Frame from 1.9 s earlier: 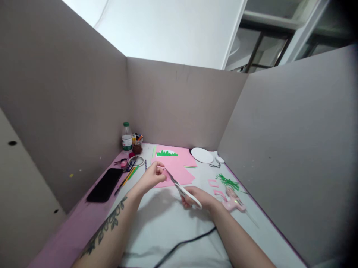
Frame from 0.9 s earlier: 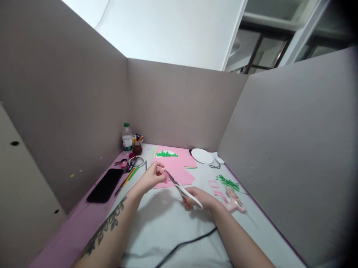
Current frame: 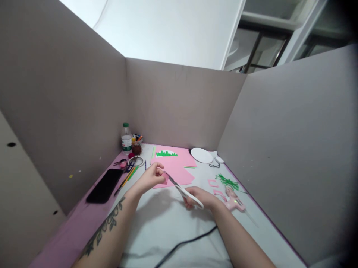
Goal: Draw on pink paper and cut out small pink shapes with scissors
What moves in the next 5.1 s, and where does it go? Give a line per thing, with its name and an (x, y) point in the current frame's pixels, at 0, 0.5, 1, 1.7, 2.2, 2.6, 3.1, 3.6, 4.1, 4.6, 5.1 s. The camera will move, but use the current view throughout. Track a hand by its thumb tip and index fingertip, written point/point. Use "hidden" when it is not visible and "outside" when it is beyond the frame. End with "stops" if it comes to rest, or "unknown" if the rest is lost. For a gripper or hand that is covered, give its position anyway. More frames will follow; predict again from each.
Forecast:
white-handled scissors: (181, 189) (182, 190) (175, 194) (176, 203) stops
small pink paper cutout: (165, 173) (164, 174) (165, 170) (182, 182) (184, 184) (182, 184) (179, 180) (178, 178) (177, 176) (174, 173) (163, 171)
left hand: (164, 179)/(164, 169) (164, 179)/(164, 170) (167, 172)/(166, 168) (185, 185)/(179, 180) (184, 187)/(185, 186) (181, 187)/(180, 183) (176, 181)/(175, 178) (178, 181)/(173, 175) (178, 178)/(172, 175) (175, 176)/(171, 167) (168, 172)/(163, 169)
right hand: (189, 205)/(187, 203) (190, 205)/(189, 204) (183, 201)/(184, 196) (182, 179)/(184, 183) (185, 179)/(185, 184) (184, 181)/(184, 181) (179, 181)/(181, 181) (180, 181)/(182, 182) (185, 179)/(187, 178) (186, 178)/(188, 174) (182, 198)/(180, 196)

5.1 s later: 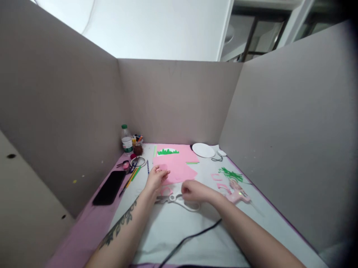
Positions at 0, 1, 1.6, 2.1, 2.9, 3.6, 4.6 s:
white-handled scissors: (176, 199) (195, 170) (180, 182) stops
small pink paper cutout: (164, 169) (154, 162) (166, 166) stops
small pink paper cutout: (185, 176) (177, 179) hidden hidden hidden hidden hidden
left hand: (169, 170)/(163, 168) (160, 164)/(157, 164) (168, 167)/(167, 169) stops
right hand: (185, 194)/(183, 193) (194, 183)/(193, 180) (179, 197)/(180, 193) (177, 196)/(181, 196) (178, 199)/(181, 197) (179, 195)/(180, 196) (182, 199)/(182, 197)

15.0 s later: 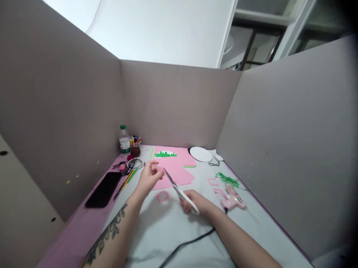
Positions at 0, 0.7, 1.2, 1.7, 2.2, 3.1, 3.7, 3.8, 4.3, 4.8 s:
white-handled scissors: (178, 190) (178, 190) (178, 190) (178, 190) (178, 190) (179, 193) (171, 212) stops
small pink paper cutout: (162, 171) (162, 171) (162, 172) (161, 172) (161, 172) (157, 168) (165, 171) (167, 170) (177, 178) (175, 178)
left hand: (164, 171)/(158, 164) (163, 172)/(158, 165) (164, 173)/(159, 165) (163, 173)/(159, 165) (163, 173)/(159, 165) (157, 167)/(153, 161) (165, 170)/(163, 170) (169, 172)/(167, 172) (178, 183)/(177, 180) (174, 178)/(172, 181)

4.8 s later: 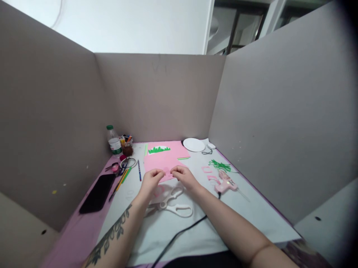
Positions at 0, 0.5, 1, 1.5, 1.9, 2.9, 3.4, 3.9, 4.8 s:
white-handled scissors: (167, 205) (167, 205) (166, 206) (178, 173) (165, 182) (165, 183) (165, 182) (165, 182) (159, 208)
small pink paper cutout: (167, 173) (168, 174) (153, 166) (137, 161) (148, 164) stops
left hand: (166, 173)/(165, 176) (168, 174)/(168, 175) (152, 166)/(155, 168) (141, 161)/(139, 161) (151, 164)/(150, 165) (152, 164)/(150, 166) (152, 164)/(149, 166) (152, 165)/(149, 166) (147, 165)/(149, 164)
right hand: (173, 173)/(171, 173) (169, 175)/(172, 177) (182, 213)/(175, 197) (182, 185)/(181, 183) (166, 197)/(165, 193) (165, 197)/(165, 194) (167, 197)/(166, 194) (169, 197)/(167, 194) (172, 212)/(166, 200)

